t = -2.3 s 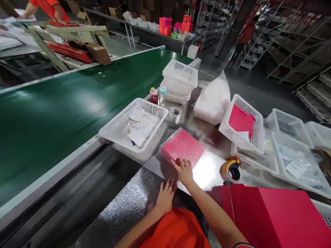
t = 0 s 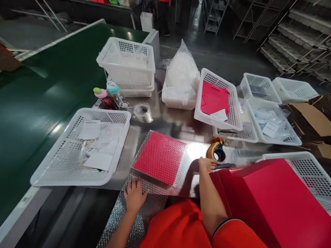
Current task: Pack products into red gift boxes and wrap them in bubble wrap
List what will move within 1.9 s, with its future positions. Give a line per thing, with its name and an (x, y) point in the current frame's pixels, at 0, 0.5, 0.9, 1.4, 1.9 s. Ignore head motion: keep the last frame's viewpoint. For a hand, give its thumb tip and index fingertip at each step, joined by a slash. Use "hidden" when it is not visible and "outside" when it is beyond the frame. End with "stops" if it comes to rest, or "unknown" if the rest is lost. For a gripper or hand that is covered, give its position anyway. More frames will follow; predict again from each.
black utility knife: (222, 166) (200, 167) (173, 173) (134, 182) (133, 182)
left hand: (144, 189)/(139, 178) (144, 189)/(139, 177) (144, 186)/(137, 173) (136, 187)/(134, 176) (135, 188)/(132, 177)
right hand: (203, 159)/(215, 160) (198, 161)/(210, 165) unknown

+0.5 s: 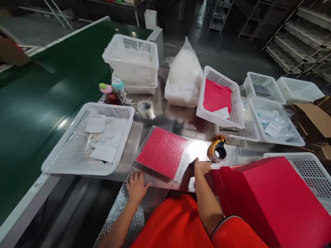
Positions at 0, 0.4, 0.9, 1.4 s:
bubble wrap sheet: (144, 186) (143, 187) (144, 180) (145, 178)
black utility knife: (201, 163) (175, 167) (140, 172) (139, 173)
left hand: (146, 182)/(141, 171) (146, 179)/(139, 166) (138, 179)/(136, 169) (138, 180)/(134, 170)

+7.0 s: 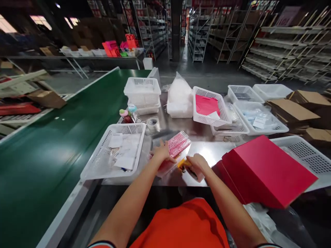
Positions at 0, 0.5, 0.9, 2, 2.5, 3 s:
red gift box: (173, 151) (165, 154) (163, 158) (173, 137) stops
bubble wrap sheet: (173, 153) (167, 156) (164, 158) (172, 134) stops
yellow tape dispenser: (190, 167) (209, 146) (215, 145) hidden hidden hidden
left hand: (175, 163)/(167, 142) (172, 153)/(164, 137) (150, 148)/(150, 143) unknown
right hand: (187, 157)/(191, 162) (205, 150)/(207, 149) (204, 143)/(208, 142) unknown

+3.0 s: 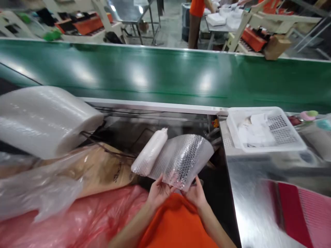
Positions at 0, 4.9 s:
bubble wrap sheet: (181, 161) (282, 214)
left hand: (165, 173)/(170, 173) (274, 178)/(258, 170)

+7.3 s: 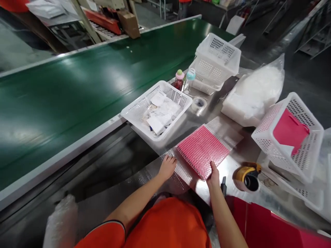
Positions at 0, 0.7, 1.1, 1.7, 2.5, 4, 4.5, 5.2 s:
red gift box: (203, 152) (202, 153) (201, 154) (200, 154) (197, 156) (201, 154) (198, 158) (198, 159)
bubble wrap sheet: (203, 152) (202, 153) (201, 154) (200, 154) (197, 156) hidden hidden hidden
bubble wrap sheet: (178, 176) (178, 171) (179, 173) (178, 175) (178, 177) (221, 141) (191, 160) (187, 162)
left hand: (175, 164)/(177, 161) (172, 165)/(176, 164) (176, 161)/(173, 157) (174, 167)/(173, 163) (173, 168)/(173, 163) (202, 167)/(208, 155) (200, 166)/(201, 159) (191, 171)/(195, 160)

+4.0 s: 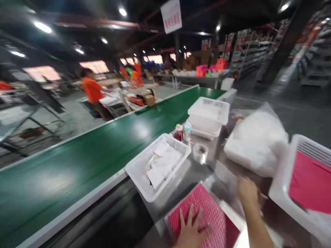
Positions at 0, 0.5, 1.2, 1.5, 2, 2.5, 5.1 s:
red gift box: (203, 222) (198, 232) (197, 232) (196, 230) (200, 241) (219, 217) (188, 224)
bubble wrap sheet: (225, 200) (188, 236) (183, 239) (183, 241) (191, 244) (199, 239) outside
left hand: outside/(213, 225) outside/(204, 232) outside/(193, 235) outside/(199, 241) outside/(196, 242) (204, 239)/(211, 228) outside/(184, 247)
right hand: (237, 176)/(236, 182) outside/(201, 242) outside/(197, 236) outside/(195, 238) (213, 214)/(212, 211) unknown

